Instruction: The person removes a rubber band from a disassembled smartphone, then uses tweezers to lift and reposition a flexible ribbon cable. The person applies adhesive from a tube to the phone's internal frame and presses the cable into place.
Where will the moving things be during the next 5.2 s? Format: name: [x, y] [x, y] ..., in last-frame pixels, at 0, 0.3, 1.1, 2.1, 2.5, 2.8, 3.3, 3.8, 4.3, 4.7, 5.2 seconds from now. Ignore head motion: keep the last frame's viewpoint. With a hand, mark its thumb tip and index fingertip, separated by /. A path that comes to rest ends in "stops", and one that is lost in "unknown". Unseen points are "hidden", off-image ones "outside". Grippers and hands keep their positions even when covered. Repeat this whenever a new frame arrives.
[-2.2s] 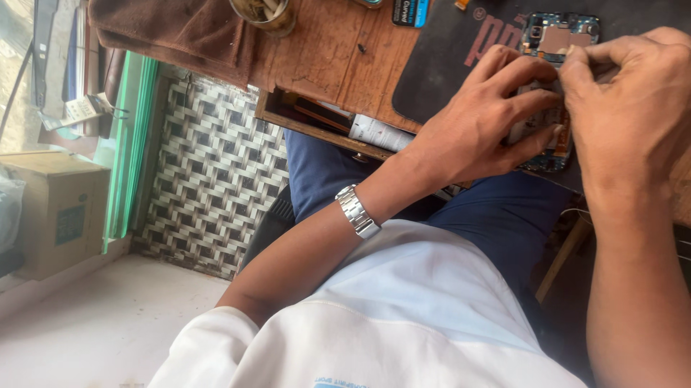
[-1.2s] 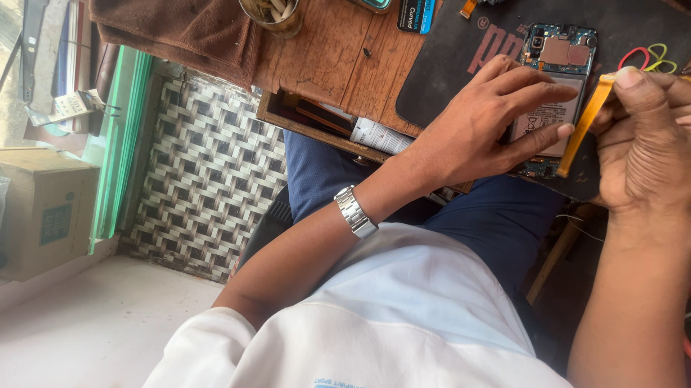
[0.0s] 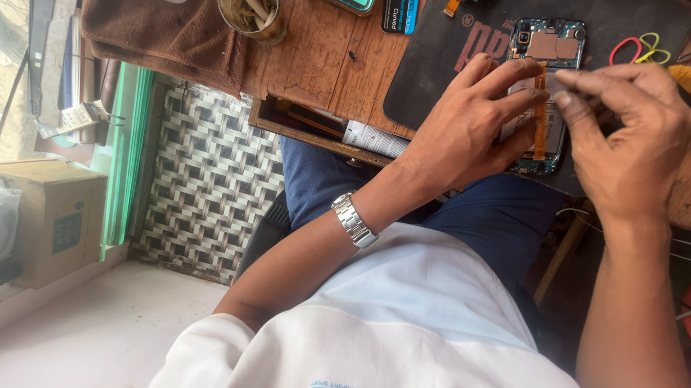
orange flex ribbon cable: [540, 113] [544, 113] [550, 121] [550, 121] [550, 121] [550, 121] [550, 121] [550, 121] [550, 121] [550, 121] [557, 113]
orange flex ribbon cable: [451, 8] [451, 8] outside [539, 92] [535, 94] [539, 94] [580, 99] [579, 115] [614, 121] [629, 120] [629, 120]
left hand: [530, 133]/[546, 94] [538, 129]/[553, 87] [489, 127]/[470, 131] [489, 80]/[526, 39] [490, 83]/[528, 40] [511, 92]/[530, 55] [521, 106]/[527, 91] [528, 111]/[539, 87] [535, 121]/[533, 92] [544, 104]/[547, 54] [556, 96]/[562, 46]
right hand: [561, 99]/[571, 82] [575, 109]/[583, 92] [470, 15]/[475, 6] [585, 47]/[585, 44] [581, 53]/[584, 51] [585, 57]/[584, 55] [636, 107]/[645, 101] [616, 139]/[629, 123] [610, 140]/[633, 127] [554, 165]/[576, 141] [543, 161]/[550, 149]

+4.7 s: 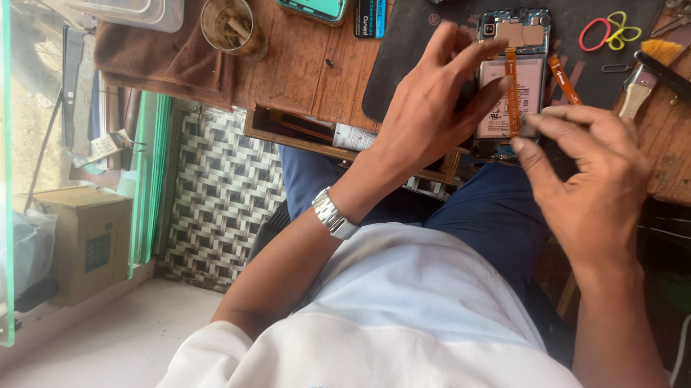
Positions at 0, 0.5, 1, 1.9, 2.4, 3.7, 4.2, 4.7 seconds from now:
orange flex ribbon cable: [513, 93] [515, 92] [494, 85] [472, 140] [472, 140] hidden hidden hidden
black curved tweezers: [664, 73] [664, 73] [664, 73] [671, 100] outside [633, 64] [629, 68] [627, 69]
left hand: [507, 86]/[502, 39] [519, 78]/[516, 30] [517, 67]/[505, 23] [497, 82]/[515, 60] [500, 88]/[528, 58] [499, 88]/[524, 62] stops
right hand: [525, 145]/[541, 118] [514, 141]/[518, 129] [494, 125]/[505, 120] [671, 88]/[665, 91] [681, 58]/[679, 63] [596, 63]/[633, 57] [588, 67]/[628, 60] [592, 69]/[630, 58]

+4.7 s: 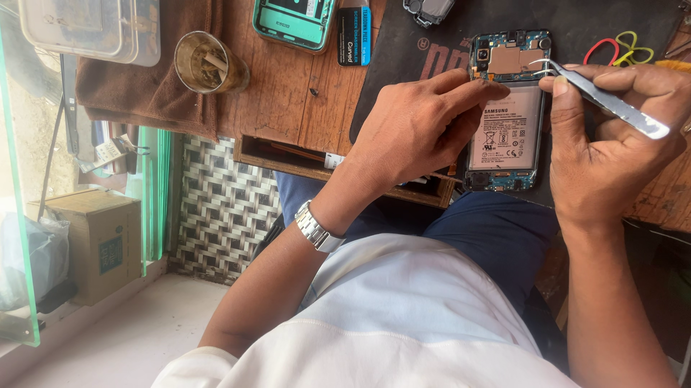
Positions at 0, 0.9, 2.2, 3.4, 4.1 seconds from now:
black curved tweezers: [602, 98] [588, 103] [588, 105] stops
right hand: [569, 96]/[605, 88] [553, 94]/[589, 96] [554, 96]/[590, 96] stops

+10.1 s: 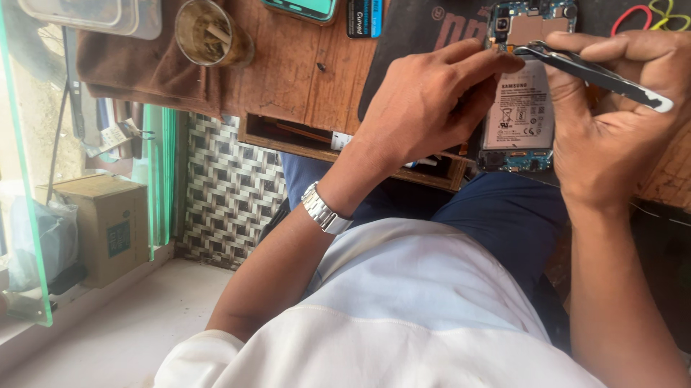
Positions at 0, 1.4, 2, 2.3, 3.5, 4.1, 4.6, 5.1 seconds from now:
black curved tweezers: [594, 75] [619, 63] [629, 52] stops
right hand: [562, 73]/[595, 64] [568, 50]/[619, 50] [574, 41]/[623, 38] [576, 41]/[624, 32] [584, 40]/[632, 37] [583, 41]/[631, 38] [583, 44]/[629, 38] [581, 38]/[621, 38]

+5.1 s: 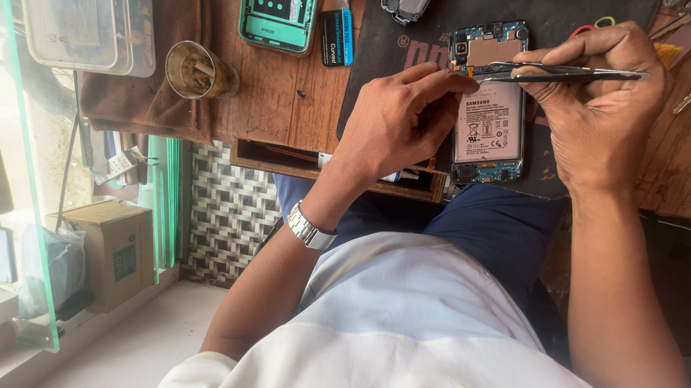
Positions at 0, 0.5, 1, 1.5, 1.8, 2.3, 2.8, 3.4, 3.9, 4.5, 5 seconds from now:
orange flex ribbon cable: [432, 162] [432, 162] [432, 162] [432, 162] [432, 162] [432, 162] [446, 126] [417, 112] [418, 119] [417, 121] [424, 120]
black curved tweezers: [566, 74] [564, 75] [615, 60] [676, 118] outside [690, 92] [686, 98] outside hidden hidden hidden
small brush with mint green handle: hidden hidden hidden [622, 120] [622, 120] [622, 120] [622, 120] [633, 115] [579, 86] [531, 68] [557, 56]
left hand: [453, 102]/[470, 86] [451, 98]/[468, 83] [450, 101]/[467, 83] [467, 98]/[474, 67] [471, 101]/[474, 65] [467, 107]/[461, 35] [439, 125]/[446, 94] [412, 130]/[408, 86] [408, 138]/[403, 100] [403, 138]/[399, 101] [411, 138]/[406, 99]
right hand: [522, 66]/[555, 64] [522, 67]/[555, 63] [575, 60]/[615, 43] unknown

